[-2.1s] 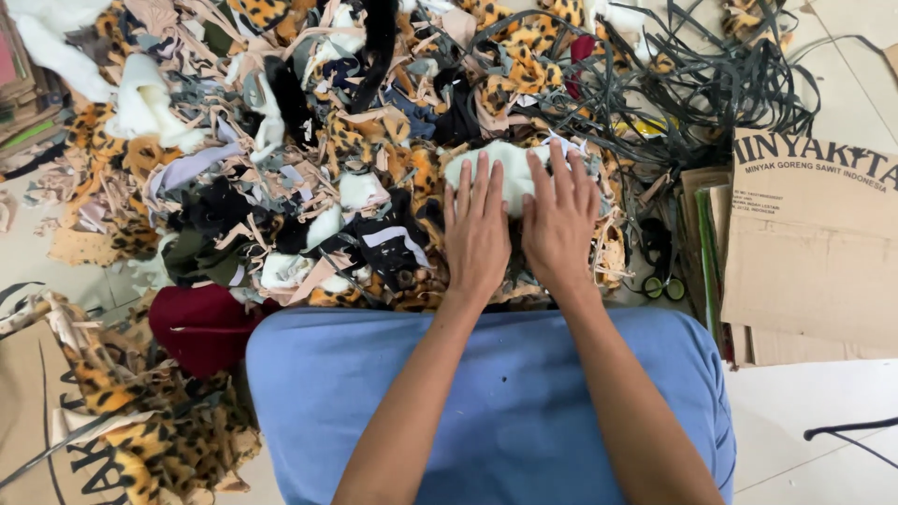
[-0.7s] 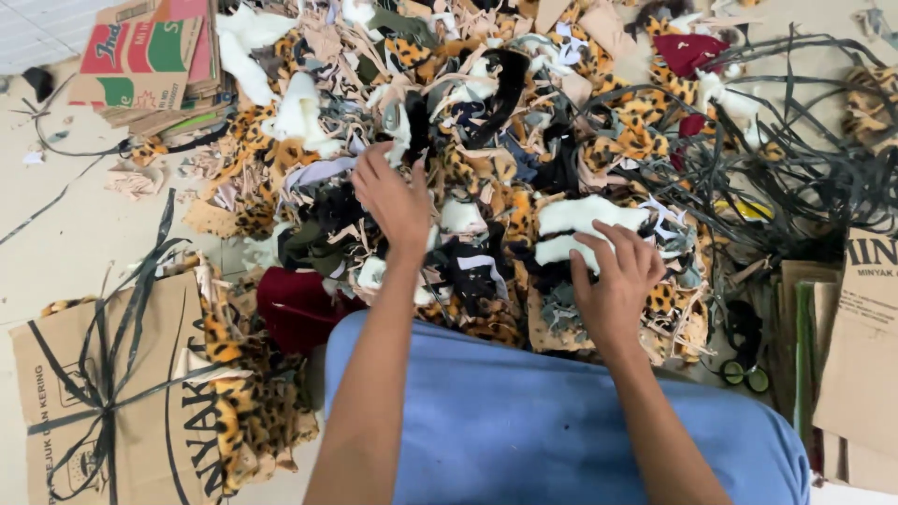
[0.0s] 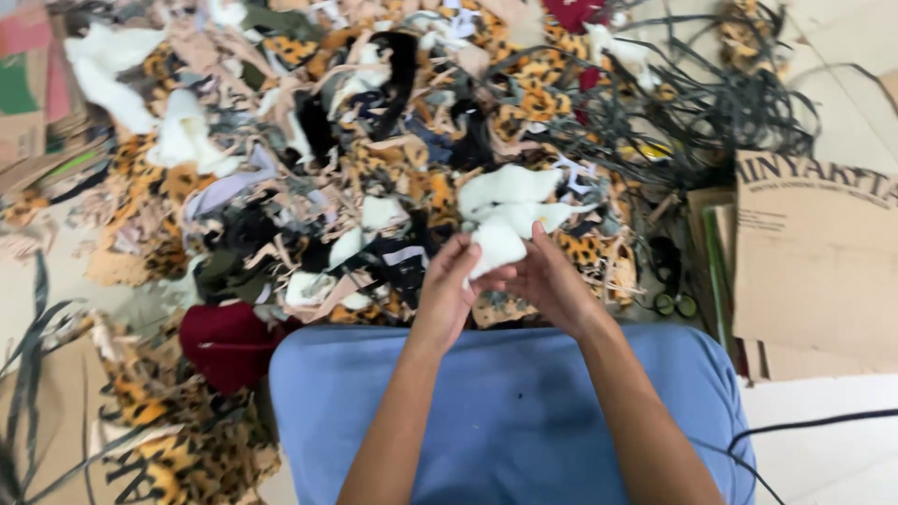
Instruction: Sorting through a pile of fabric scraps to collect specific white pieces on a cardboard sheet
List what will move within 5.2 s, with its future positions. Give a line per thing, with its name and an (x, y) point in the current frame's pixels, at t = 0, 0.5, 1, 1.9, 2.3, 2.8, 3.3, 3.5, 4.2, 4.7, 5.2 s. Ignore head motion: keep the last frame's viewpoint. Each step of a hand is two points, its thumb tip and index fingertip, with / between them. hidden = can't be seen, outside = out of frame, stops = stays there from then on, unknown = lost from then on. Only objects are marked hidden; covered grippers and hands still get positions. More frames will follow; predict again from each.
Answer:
white fleece strip: (495, 247) (523, 254) (520, 244) (508, 250) (504, 251) (505, 247) (514, 250) (514, 250) (514, 250) (512, 246) (511, 241)
left hand: (480, 246)/(485, 244) (483, 255)/(481, 252) (476, 248)/(470, 248) (481, 221)/(468, 215) (476, 225)/(473, 226) (471, 218)/(474, 214) (469, 223)/(467, 214) (468, 222)/(466, 211) (472, 221)/(469, 219) (488, 234)/(484, 240) (487, 226)/(480, 232)
right hand: (534, 220)/(487, 235) (559, 248)/(571, 223) (560, 232)/(582, 210) (518, 239)/(508, 218) (511, 249)/(511, 231) (506, 237)/(512, 229) (563, 214)/(565, 203) (560, 214)/(564, 212) (560, 211)/(555, 202) (540, 235)/(544, 234) (539, 228)/(542, 220)

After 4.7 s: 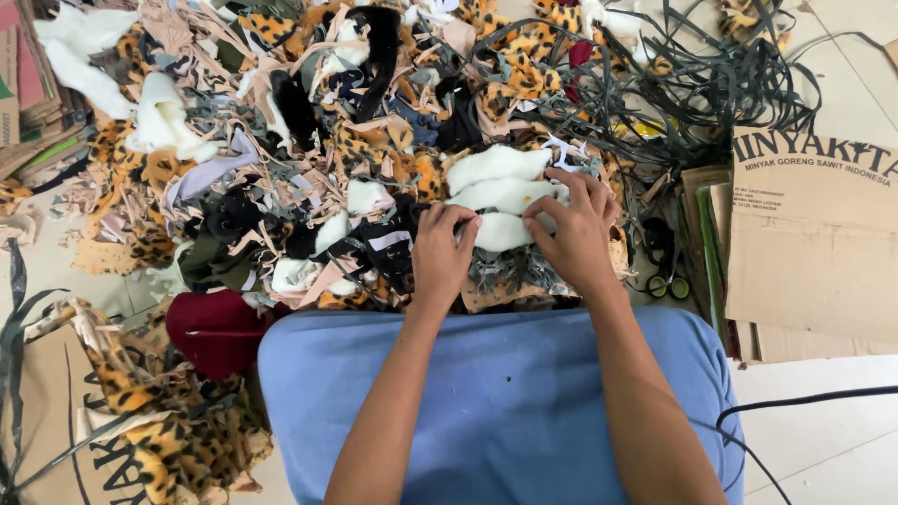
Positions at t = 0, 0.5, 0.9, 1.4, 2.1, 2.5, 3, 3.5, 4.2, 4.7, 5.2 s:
large wide white fleece piece: (161, 118) (161, 118) (161, 118) (161, 118) (161, 118) (174, 111) (330, 168) (357, 214) (417, 277) (529, 276) (522, 272)
left hand: (477, 219)/(473, 226) (475, 211)/(469, 217) (487, 213)/(485, 216) (483, 210)/(479, 213) (195, 153)/(164, 144) (205, 142)/(177, 121) (340, 215)/(324, 179) (325, 218)/(319, 204) (380, 263)/(402, 237) (506, 268)/(480, 245) (477, 265)/(466, 247)
right hand: (530, 219)/(534, 218) (530, 212)/(532, 204) (533, 208)/(536, 202) (534, 210)/(537, 206) (389, 203)/(380, 197) (300, 179)/(286, 174) (368, 159)/(365, 152) (360, 206)/(357, 163) (460, 249)/(430, 227) (559, 277)/(576, 236) (557, 269)/(567, 246)

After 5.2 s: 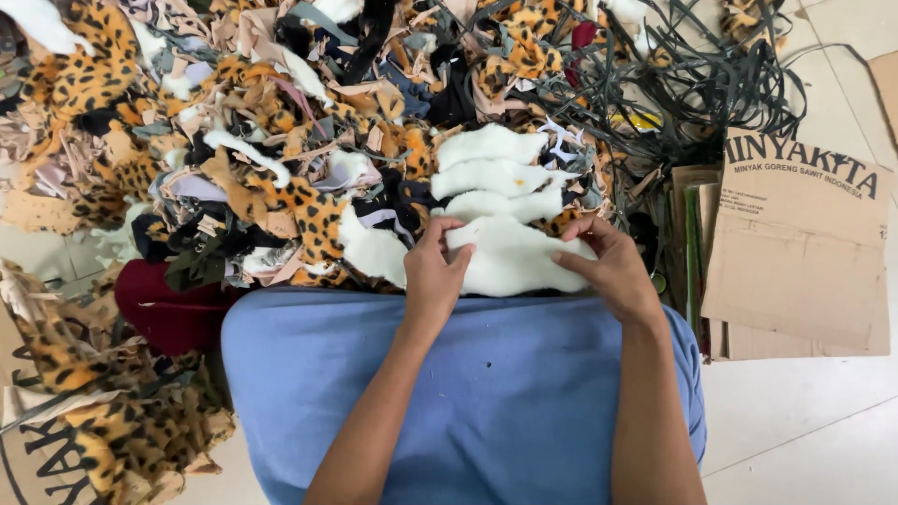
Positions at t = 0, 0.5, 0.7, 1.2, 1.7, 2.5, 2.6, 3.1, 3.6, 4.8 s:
large wide white fleece piece: (515, 257) (514, 252) (512, 250) (508, 251) (502, 244) (494, 257) (489, 257) (545, 262) stops
left hand: (469, 247)/(459, 227) (465, 242)/(458, 222) (464, 237)/(457, 218) (465, 240)/(426, 215) (457, 238)/(434, 226) (463, 247)/(454, 220) (461, 239)/(452, 209) (464, 236)/(466, 219) (450, 204)/(440, 201) (324, 234)/(314, 227)
right hand: (551, 256)/(563, 233) (559, 239)/(560, 212) (559, 236)/(560, 208) (560, 238)/(573, 210) (568, 237)/(580, 211) (538, 233)/(537, 215) (521, 218)/(511, 204) (489, 188)/(488, 182) (488, 190)/(481, 178) (371, 279)/(372, 236)

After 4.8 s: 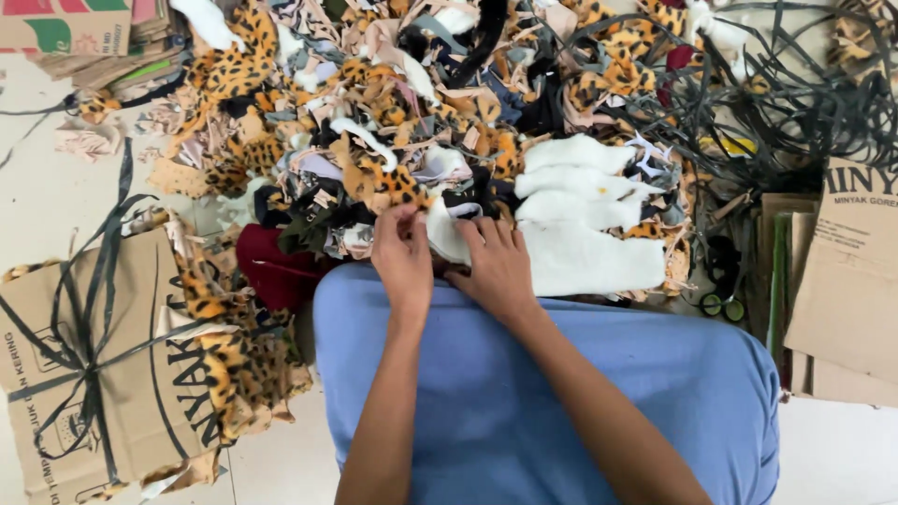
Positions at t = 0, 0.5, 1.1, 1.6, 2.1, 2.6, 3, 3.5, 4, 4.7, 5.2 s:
tapered white fleece piece: (445, 233) (492, 216) (552, 226) (660, 203) (649, 198) (644, 202) (652, 201) (649, 186) stops
narrow white fleece strip: (417, 77) (417, 77) (417, 77) (417, 77) (417, 77) (417, 77) (417, 77) (417, 77) (417, 77) (409, 86) (480, 156)
left hand: (419, 218)/(412, 210) (463, 198)/(478, 215) (508, 211)/(528, 251) (653, 165)/(645, 143) (641, 150)/(643, 139) (642, 157)/(642, 148) (645, 175)/(658, 149) (621, 216)/(632, 172) (537, 185)/(532, 148) (397, 109)/(396, 113) (472, 122)/(467, 114)
right hand: (450, 266)/(458, 226) (490, 236)/(487, 219) (559, 229)/(549, 207) (664, 232)/(670, 218) (656, 228)/(669, 219) (643, 233)/(656, 225) (646, 230)/(664, 217) (629, 234)/(648, 206) (608, 215)/(615, 194) (426, 104)/(430, 99) (512, 189)/(500, 178)

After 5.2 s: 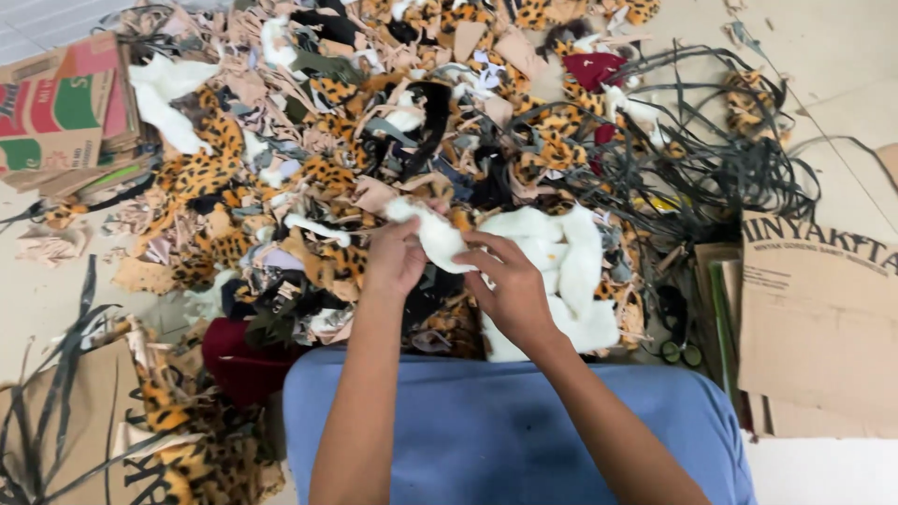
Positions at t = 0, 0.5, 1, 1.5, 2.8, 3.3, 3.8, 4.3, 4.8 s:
narrow white fleece strip: (438, 238) (495, 266) (622, 257) (613, 260) (611, 255) (606, 232) (613, 244) stops
left hand: (429, 208)/(424, 200) (462, 229)/(458, 195) (628, 209)/(632, 185) (611, 213)/(610, 196) (592, 286)/(596, 246) (605, 301)/(607, 269) (535, 289)/(536, 260) (392, 274)/(390, 267) (382, 264)/(402, 263)
right hand: (470, 268)/(457, 261) (523, 306)/(523, 292) (617, 298)/(632, 291) (621, 292)/(623, 286) (621, 283)/(627, 259) (613, 255)/(607, 229) (607, 262)/(605, 240) (407, 250)/(405, 230) (425, 244)/(422, 234)

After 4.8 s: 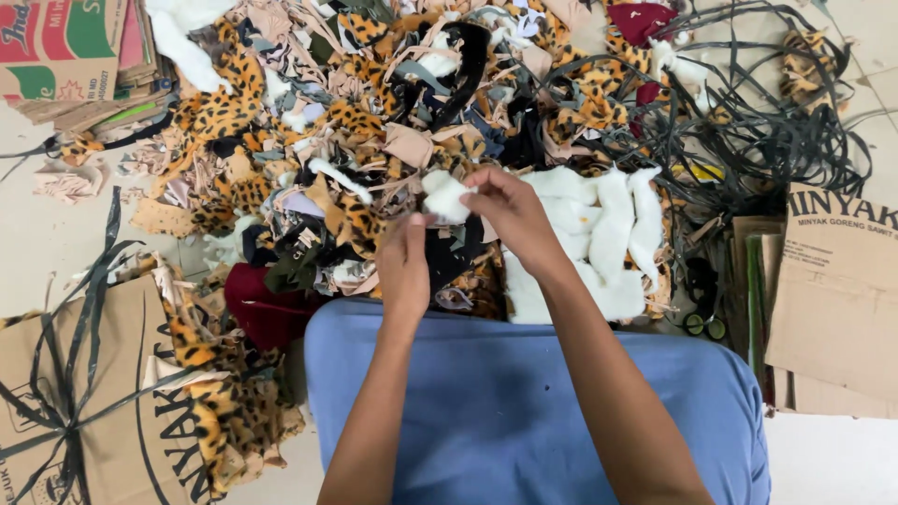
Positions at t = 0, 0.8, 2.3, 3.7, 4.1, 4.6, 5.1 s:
small white fleece piece: (446, 196) (609, 284) (628, 265) (639, 242) (632, 255) hidden hidden
left hand: (414, 213)/(433, 214) (595, 239)/(582, 210) (637, 278)/(626, 230) (643, 268)/(635, 216) (593, 247)/(578, 206) (581, 251)/(569, 209) (583, 225)/(581, 218)
right hand: (460, 195)/(457, 183) (637, 321)/(633, 310) (632, 240)/(647, 221) (665, 212)/(644, 195) (664, 224)/(651, 199) (587, 235)/(606, 197) (621, 228)/(622, 210)

